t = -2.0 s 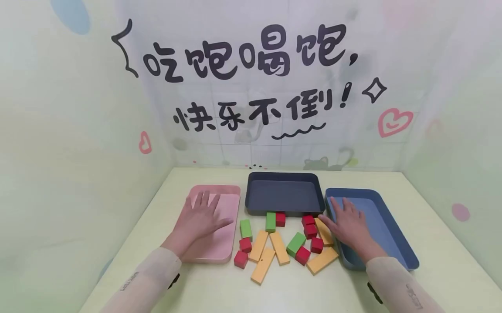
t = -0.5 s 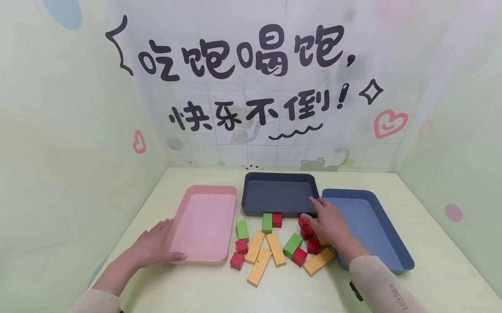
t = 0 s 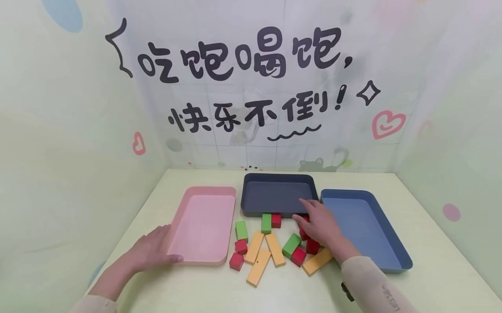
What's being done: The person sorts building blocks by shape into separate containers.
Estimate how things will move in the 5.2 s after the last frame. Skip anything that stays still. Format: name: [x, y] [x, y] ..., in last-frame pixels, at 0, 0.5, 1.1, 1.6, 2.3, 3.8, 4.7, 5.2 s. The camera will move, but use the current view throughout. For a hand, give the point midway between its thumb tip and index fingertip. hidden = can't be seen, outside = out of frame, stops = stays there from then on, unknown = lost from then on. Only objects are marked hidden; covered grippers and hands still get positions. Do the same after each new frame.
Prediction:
green rectangular block: [242, 231] [242, 231] [242, 231] [241, 229] [244, 228] [199, 245] [199, 251] [199, 251]
right hand: [290, 208] [270, 218] [238, 226] [236, 236] [240, 227] [194, 241] [228, 222] [272, 215]

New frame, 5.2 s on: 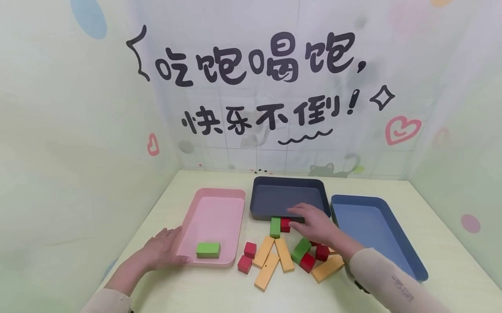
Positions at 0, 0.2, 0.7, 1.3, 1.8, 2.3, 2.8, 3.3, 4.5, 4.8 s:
green rectangular block: [301, 250] [301, 250] [301, 250] [301, 250] [301, 251] [299, 249] [293, 236] [276, 224] [224, 219] [215, 222]
right hand: [281, 218] [294, 224] [294, 241] [293, 244] [296, 246] [295, 246] [288, 235] [271, 223] [221, 219] [213, 221]

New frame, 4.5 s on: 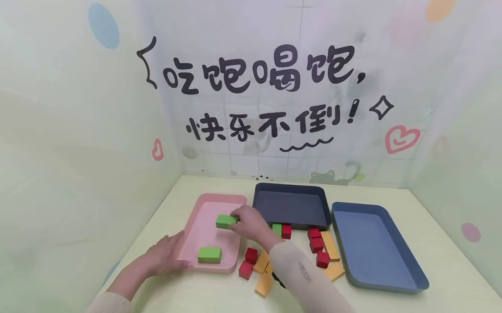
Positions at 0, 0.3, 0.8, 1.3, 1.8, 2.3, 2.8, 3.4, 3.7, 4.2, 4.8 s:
green rectangular block: [227, 223] [217, 226] [214, 238] stops
green rectangular block: [277, 230] [277, 230] [277, 230] [277, 230] [277, 230] [276, 231] [277, 232] [276, 232] [275, 231] [264, 227] [242, 220]
right hand: [223, 223] [215, 225] [215, 221] [244, 211] [269, 216] [264, 236] [272, 239] [272, 234] [270, 230] [259, 225] [237, 217]

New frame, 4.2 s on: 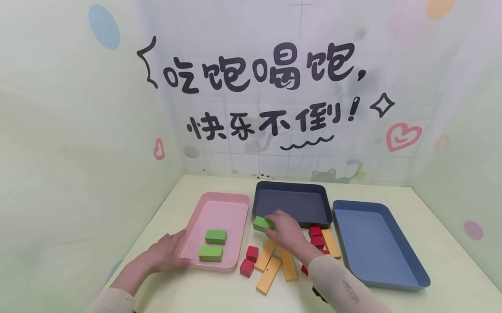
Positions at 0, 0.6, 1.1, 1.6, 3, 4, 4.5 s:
green rectangular block: [264, 225] [242, 218] [230, 217] stops
left hand: [183, 245] [182, 245] [182, 245] [183, 245] [206, 230] [243, 240] [244, 250]
right hand: [259, 223] [237, 216] [225, 215] [228, 214] [325, 214] stops

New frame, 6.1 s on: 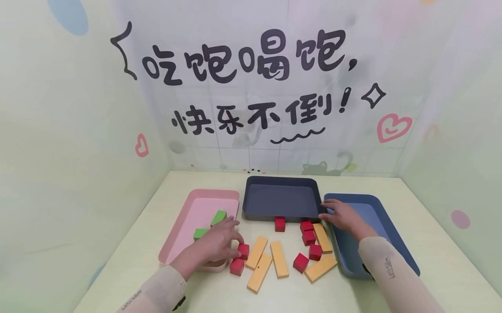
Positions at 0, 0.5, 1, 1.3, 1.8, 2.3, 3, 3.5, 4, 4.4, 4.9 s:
red cube: [243, 251] [244, 247] [248, 219] [257, 205] [271, 195] stops
left hand: [235, 249] [235, 244] [240, 218] [248, 204] [263, 195] [267, 192] [243, 198] [239, 206] stops
right hand: [313, 211] [313, 211] [313, 211] [313, 211] [314, 210] [314, 209] [313, 210] [313, 211] [312, 210] [289, 206] [255, 226]

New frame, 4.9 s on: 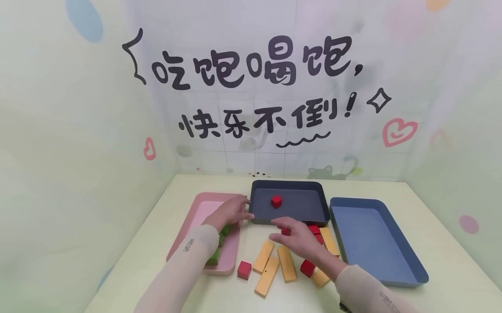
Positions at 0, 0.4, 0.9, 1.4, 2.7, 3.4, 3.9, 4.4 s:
red cube: [244, 270] [244, 270] [244, 270] [244, 271] [264, 236] [285, 216] [281, 210] [277, 207]
right hand: [263, 229] [244, 252] [236, 268] [236, 273] [256, 235] [277, 215] [274, 209] [271, 207]

